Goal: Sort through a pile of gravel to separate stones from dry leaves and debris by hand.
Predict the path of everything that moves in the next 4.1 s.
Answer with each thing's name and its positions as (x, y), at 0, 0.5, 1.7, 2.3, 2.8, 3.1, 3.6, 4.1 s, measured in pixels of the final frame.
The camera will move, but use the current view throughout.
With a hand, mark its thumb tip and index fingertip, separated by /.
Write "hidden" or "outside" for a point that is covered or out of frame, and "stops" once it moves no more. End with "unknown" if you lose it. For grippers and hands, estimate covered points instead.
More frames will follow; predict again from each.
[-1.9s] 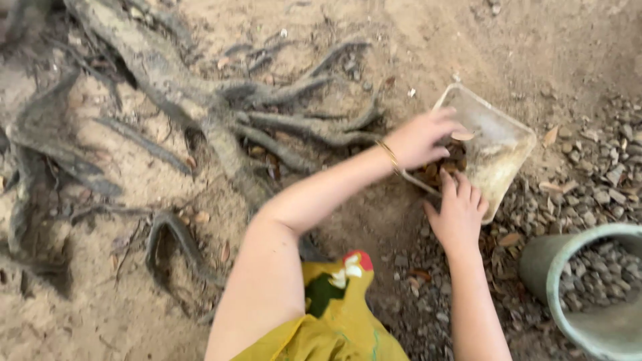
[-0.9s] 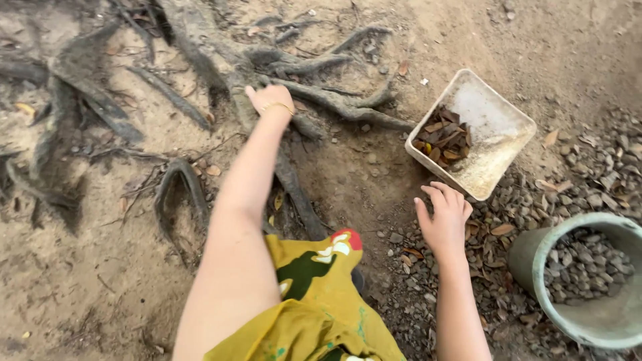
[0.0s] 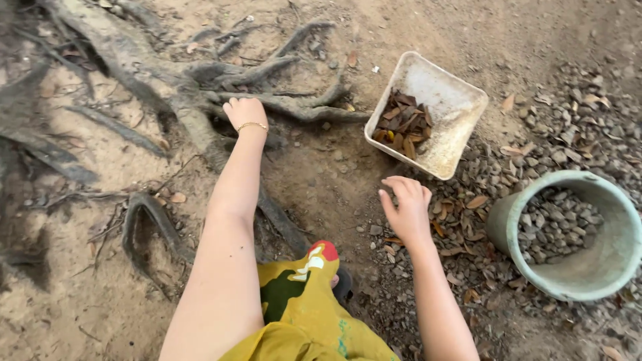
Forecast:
white square plastic tub: (426, 115) (426, 115) (397, 125) (309, 163) (309, 163) (309, 163) (309, 163) (316, 174)
left hand: (251, 106)/(249, 109) (268, 113)/(252, 111) (242, 226)/(240, 215) (241, 224)/(242, 221) (238, 228)/(236, 225) (238, 224)/(237, 223) (238, 228)/(235, 232) (328, 179)/(337, 152)
right hand: (382, 193)/(386, 182) (379, 190)/(382, 180) (398, 184)/(398, 188) (347, 229)/(362, 213) (377, 263)/(372, 254) (396, 244)/(396, 238) (399, 248)/(402, 241) (430, 196)/(428, 193)

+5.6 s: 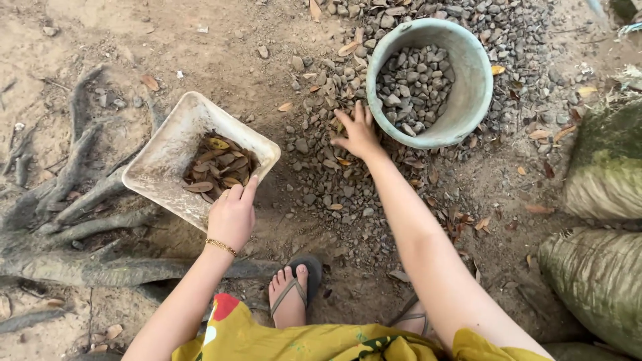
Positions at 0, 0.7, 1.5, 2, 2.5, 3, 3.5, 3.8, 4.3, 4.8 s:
left hand: (248, 203)/(253, 177) (251, 202)/(254, 176) (291, 223)/(296, 209) (291, 229)/(294, 217) (288, 229)/(291, 217) (290, 233)/(293, 219) (290, 226)/(292, 217) (319, 204)/(318, 194) (315, 186)/(318, 182) (235, 174)/(238, 169)
right hand: (332, 141)/(335, 110) (338, 135)/(340, 132) (352, 166)/(345, 152) (318, 142)/(313, 135) (337, 142)/(334, 138) (337, 158)/(335, 154) (333, 176)/(338, 167) (350, 172)/(347, 174) (346, 168)/(345, 167) (323, 159)/(315, 154)

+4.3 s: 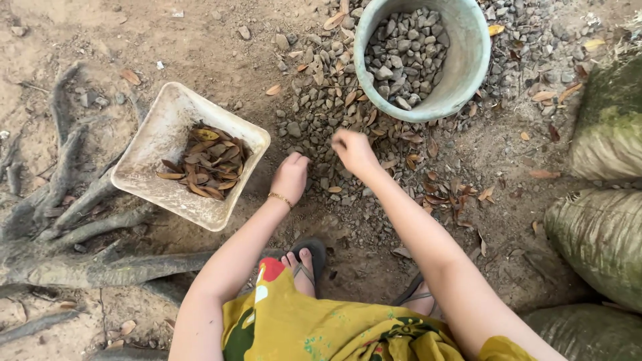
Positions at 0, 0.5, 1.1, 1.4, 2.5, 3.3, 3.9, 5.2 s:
handful of gray stones: hidden hidden hidden hidden hidden (308, 167) (321, 163) hidden
left hand: (303, 166)/(306, 163) (212, 164)/(214, 158) (320, 148)/(304, 116) (313, 153)/(304, 128) (318, 193)/(318, 153) (300, 153)/(308, 152) (317, 153)/(324, 144) (331, 111)/(337, 91)
right hand: (332, 144)/(331, 144) (307, 137)/(299, 133) (352, 149)/(349, 142) (372, 142)/(367, 139) (424, 62)/(416, 61) (343, 167)/(327, 168) (335, 161)/(333, 156) (364, 189)/(364, 178)

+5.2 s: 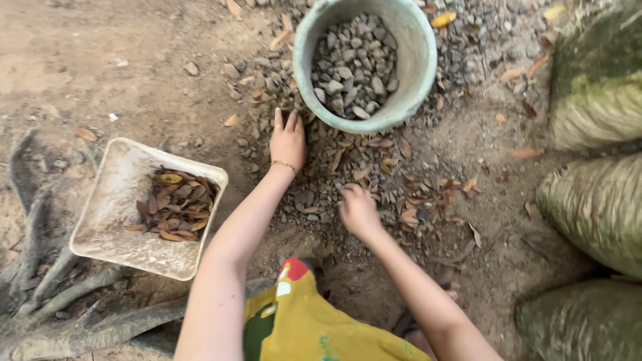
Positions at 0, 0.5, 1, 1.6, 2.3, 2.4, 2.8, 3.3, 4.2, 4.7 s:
handful of gray stones: hidden hidden hidden (357, 180) (352, 179) (350, 179) (370, 97) hidden hidden hidden
left hand: (294, 133)/(295, 112) (307, 212)/(315, 185) (301, 210)/(304, 189) (325, 197)/(326, 184) (337, 191)/(338, 184) (331, 185)/(327, 183) (165, 191)/(155, 189) (231, 177)/(221, 170) (273, 187)/(269, 179) (312, 195)/(308, 173)
right hand: (341, 206)/(340, 193) (321, 228)/(323, 205) (352, 196)/(349, 190) (376, 159)/(358, 160) (367, 160)/(347, 157) (368, 161)/(347, 157) (377, 67)/(372, 65) (290, 220)/(284, 192) (315, 191)/(316, 182) (346, 158)/(332, 160)

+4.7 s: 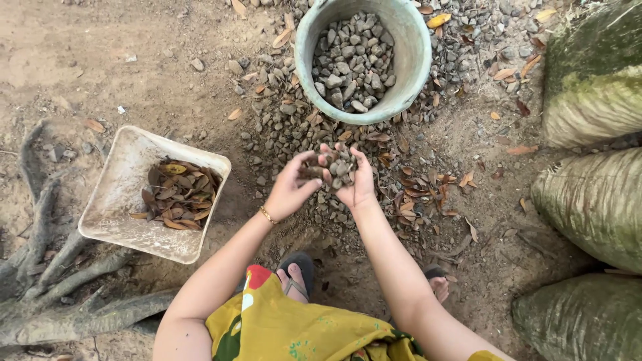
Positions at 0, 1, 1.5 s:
left hand: (318, 179)/(315, 157) (316, 175)/(305, 181) (202, 167)/(198, 172)

